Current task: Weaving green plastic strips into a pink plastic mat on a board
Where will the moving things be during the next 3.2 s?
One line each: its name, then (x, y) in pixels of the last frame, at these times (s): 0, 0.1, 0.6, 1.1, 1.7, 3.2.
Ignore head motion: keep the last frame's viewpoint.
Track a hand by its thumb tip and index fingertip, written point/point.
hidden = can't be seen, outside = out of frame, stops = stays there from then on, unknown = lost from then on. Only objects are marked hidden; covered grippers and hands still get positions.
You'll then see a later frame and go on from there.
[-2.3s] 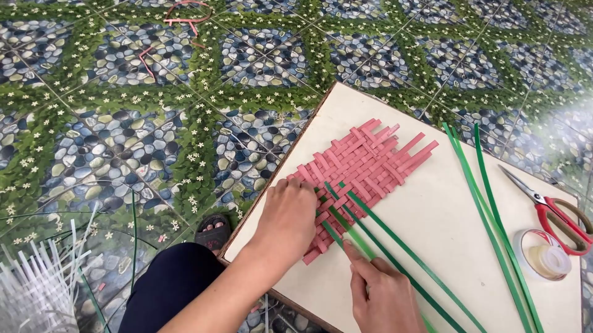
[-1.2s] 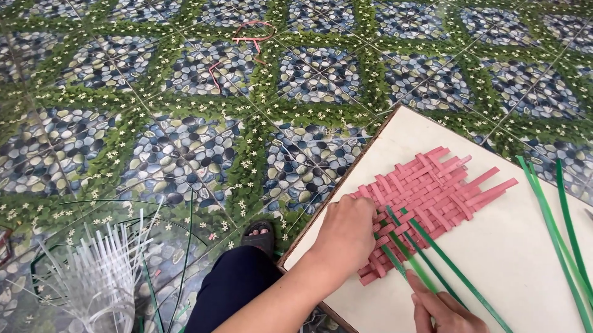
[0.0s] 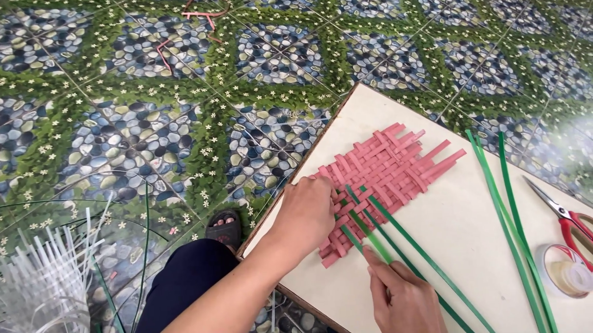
left hand: (319, 204)/(329, 203) (318, 205)/(331, 203) (302, 204)/(330, 205) (310, 200)/(327, 205) (312, 205)/(330, 204) (321, 212)/(317, 207)

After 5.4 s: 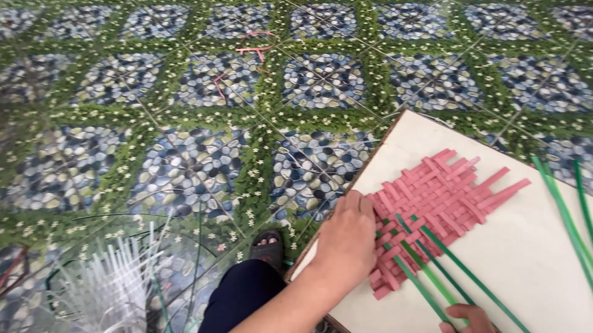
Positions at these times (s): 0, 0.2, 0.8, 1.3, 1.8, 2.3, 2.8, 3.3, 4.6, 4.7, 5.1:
pink woven plastic mat: (422, 211) (424, 213) (423, 215) (421, 215) (421, 214) (420, 214) (417, 216) (416, 216) (430, 217) stops
green plastic strip: hidden (462, 331) outside outside outside outside outside outside outside stops
green plastic strip: (580, 254) (580, 254) (580, 254) (580, 254) (580, 254) (580, 254) (580, 254) (580, 254) outside outside outside
left hand: (365, 249)/(367, 213) (355, 241)/(367, 214) (368, 238)/(366, 212) (366, 236)/(368, 214) (372, 240)/(367, 213) (378, 243)/(385, 229) (405, 272)/(407, 270) (410, 273)/(414, 279) (431, 258)/(422, 260) (432, 257)/(421, 260) (431, 248)/(419, 253)

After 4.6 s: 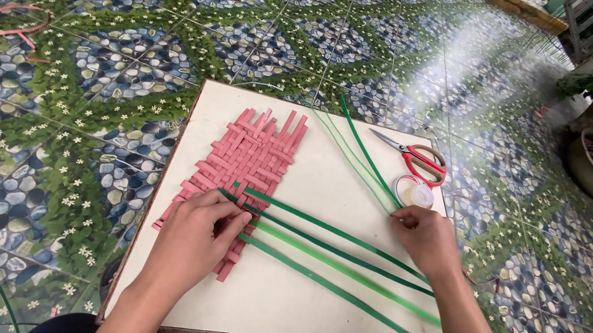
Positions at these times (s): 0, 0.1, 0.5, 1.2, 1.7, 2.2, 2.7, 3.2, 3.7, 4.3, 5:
pink woven plastic mat: (237, 179) (237, 179) (237, 180) (234, 185) (238, 185) (240, 188) (238, 193) (227, 200) stops
green plastic strip: (388, 213) (385, 210) (401, 181) (404, 211) (414, 219) (402, 229) (400, 225) (401, 225) (388, 233) (380, 223) (387, 217)
left hand: (246, 216)/(245, 221) (246, 215)/(243, 221) (241, 208)/(238, 216) (192, 174)/(202, 171) (216, 191)/(217, 169) (205, 194)/(206, 166) (250, 206)/(234, 178) (235, 218)/(220, 183) (233, 194)/(228, 190) (225, 195)/(224, 196) (245, 201)/(224, 187)
right hand: (393, 221)/(394, 219) (390, 215)/(387, 215) (406, 190)/(408, 192) (432, 212)/(448, 245) (461, 227)/(476, 251) (446, 233)/(471, 263) (446, 230)/(461, 254) (450, 230)/(473, 259) (435, 232)/(466, 266) (434, 223)/(461, 253) (442, 218)/(461, 242)

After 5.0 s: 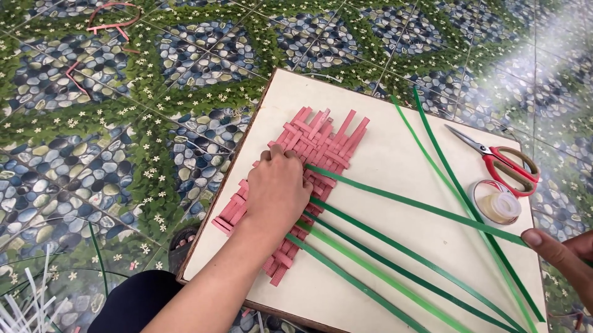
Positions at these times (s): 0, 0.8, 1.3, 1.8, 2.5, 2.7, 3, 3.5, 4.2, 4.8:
green plastic strip: (463, 221) (462, 215) (458, 223) (454, 233) (458, 231) (456, 233) (457, 237) (458, 227) (454, 212) (450, 209)
left hand: (308, 187)/(289, 172) (308, 183)/(287, 162) (302, 178)/(291, 170) (312, 182)/(292, 160) (311, 184)/(293, 165) (309, 183)/(292, 162) (309, 182)/(292, 163) (307, 183)/(294, 165) (303, 182)/(292, 165) (308, 182)/(296, 170)
right hand: (530, 232)/(553, 263) (527, 231)/(582, 278) (513, 230)/(565, 278) (507, 240)/(561, 279) (500, 238)/(545, 279) (455, 236)/(497, 266) (428, 233)/(412, 215) (438, 228)/(416, 207) (428, 211)/(416, 198) (423, 210)/(414, 200)

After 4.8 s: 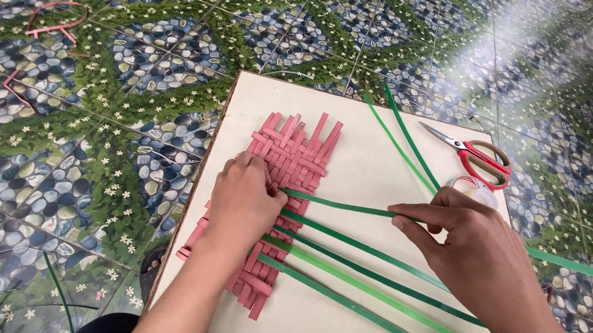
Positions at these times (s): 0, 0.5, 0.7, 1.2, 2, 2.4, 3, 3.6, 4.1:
green plastic strip: (431, 220) (431, 216) (431, 217) (428, 213) (415, 234) (415, 232) (413, 236) stops
left hand: (281, 197)/(266, 185) (288, 197)/(269, 174) (287, 197)/(271, 176) (283, 192)/(271, 174) (271, 193)/(271, 176) (271, 197)/(271, 176) (273, 198)/(272, 167) (272, 206)/(277, 167) (272, 208)/(279, 168)
right hand: (404, 223)/(393, 211) (404, 219)/(396, 207) (405, 219)/(397, 208) (401, 217)/(392, 207) (369, 225)/(354, 216) (358, 220)/(352, 218) (355, 220)/(351, 221) (360, 219)/(351, 216) (350, 218)/(344, 218)

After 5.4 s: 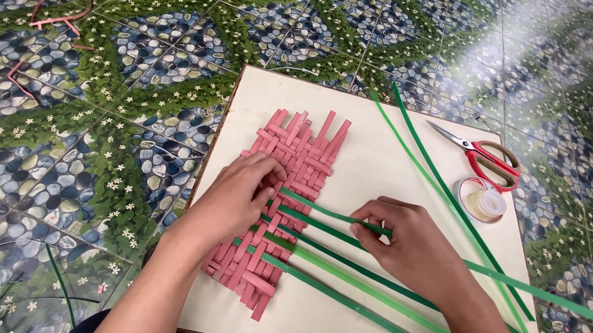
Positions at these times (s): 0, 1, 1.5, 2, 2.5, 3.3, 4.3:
green plastic strip: (423, 246) (417, 258) (419, 257) (422, 253) (393, 250) (388, 250) (394, 259)
left hand: (271, 195)/(283, 189) (274, 188)/(283, 184) (271, 187)/(281, 186) (268, 187)/(279, 187) (263, 188)/(278, 185) (263, 181)/(272, 183) (262, 174)/(260, 187)
right hand: (351, 228)/(352, 228) (318, 210)/(317, 205) (318, 213)/(316, 202) (307, 208)/(315, 199) (290, 200)/(295, 193) (292, 199)/(296, 196) (297, 206)/(305, 206)

